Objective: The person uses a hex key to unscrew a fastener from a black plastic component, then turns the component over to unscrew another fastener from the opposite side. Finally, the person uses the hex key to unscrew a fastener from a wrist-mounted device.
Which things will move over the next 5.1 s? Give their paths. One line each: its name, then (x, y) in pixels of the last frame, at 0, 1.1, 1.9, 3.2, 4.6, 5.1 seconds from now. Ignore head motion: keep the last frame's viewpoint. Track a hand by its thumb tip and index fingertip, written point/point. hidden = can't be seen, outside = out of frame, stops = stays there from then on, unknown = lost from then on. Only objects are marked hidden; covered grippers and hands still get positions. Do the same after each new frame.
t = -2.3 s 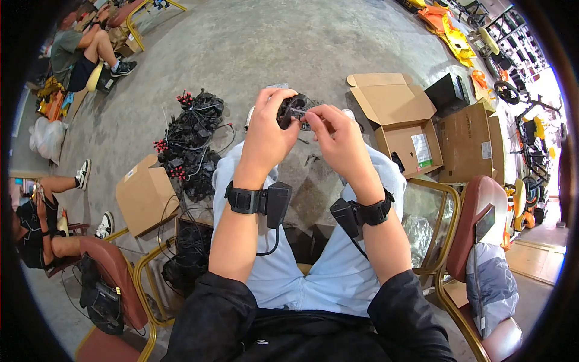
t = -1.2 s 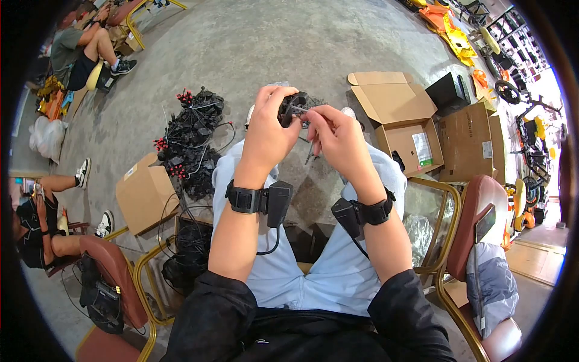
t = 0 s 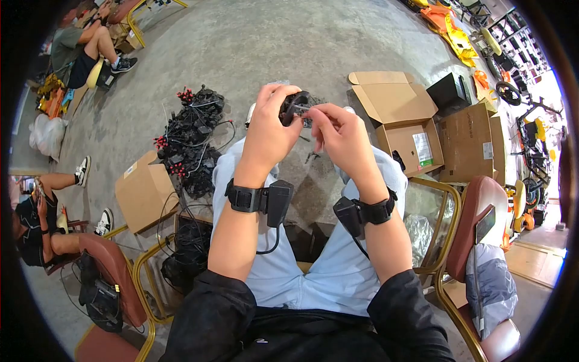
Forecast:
right hand: (313, 113)/(308, 110) (312, 114)/(307, 114) (310, 116)/(309, 111) (309, 119)/(305, 123) (310, 116)/(311, 110) (314, 113)/(308, 122)

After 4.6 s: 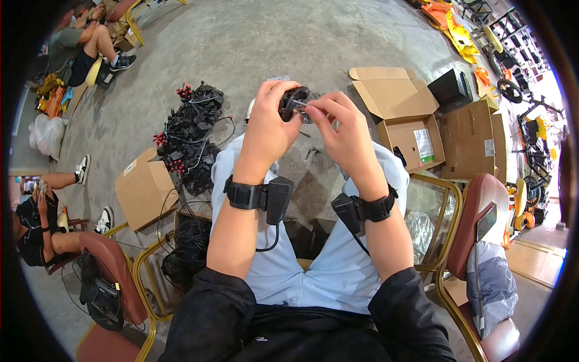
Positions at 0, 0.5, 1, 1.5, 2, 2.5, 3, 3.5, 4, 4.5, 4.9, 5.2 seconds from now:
right hand: (310, 111)/(310, 105) (314, 107)/(308, 117) (310, 112)/(310, 103) (313, 110)/(309, 107) (313, 116)/(310, 106) (312, 111)/(305, 115) (311, 111)/(310, 104) (311, 112)/(305, 116) (314, 108)/(313, 104) stops

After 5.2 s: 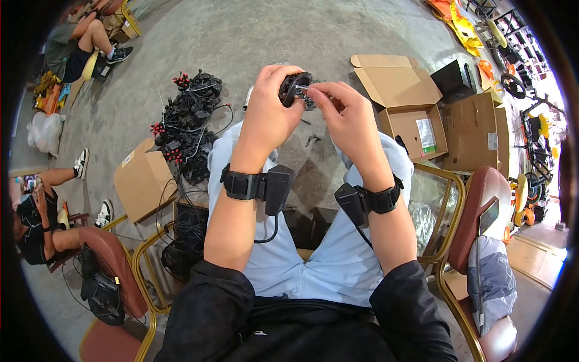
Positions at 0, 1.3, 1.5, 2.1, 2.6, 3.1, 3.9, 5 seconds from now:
black plastic component with cable: (292, 88) (289, 86) (289, 87) (290, 86) (297, 100) (238, 185) (253, 234) (290, 183)
metal hex key: (305, 88) (302, 89) (302, 90) (303, 88) (338, 113) (307, 284) (311, 268) (316, 274)
left hand: (298, 97)/(301, 71) (299, 94)/(298, 69) (299, 95)/(299, 70) (296, 95)/(298, 69) (305, 109)/(308, 77) (274, 179)/(237, 146) (274, 211)/(223, 206) (307, 178)/(293, 152)
right hand: (313, 94)/(311, 92) (309, 98)/(305, 97) (309, 99)/(305, 97) (311, 98)/(309, 91) (336, 122)/(329, 116) (284, 293)/(298, 278) (286, 263)/(297, 271) (287, 275)/(305, 268)

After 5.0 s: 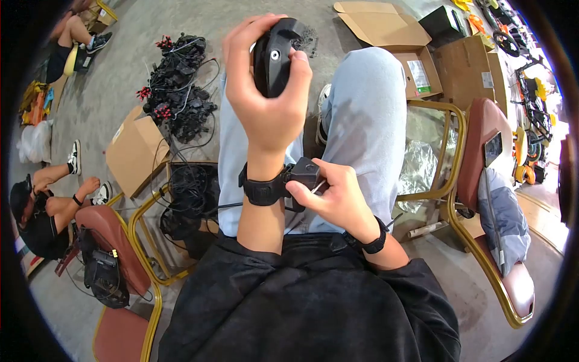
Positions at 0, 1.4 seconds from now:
black plastic component with cable: (274, 57) (232, 63)
metal hex key: (318, 187) (286, 185)
left hand: (292, 53)/(274, 21) (223, 51)/(221, 32)
right hand: (284, 188)/(306, 185) (251, 207)/(288, 183)

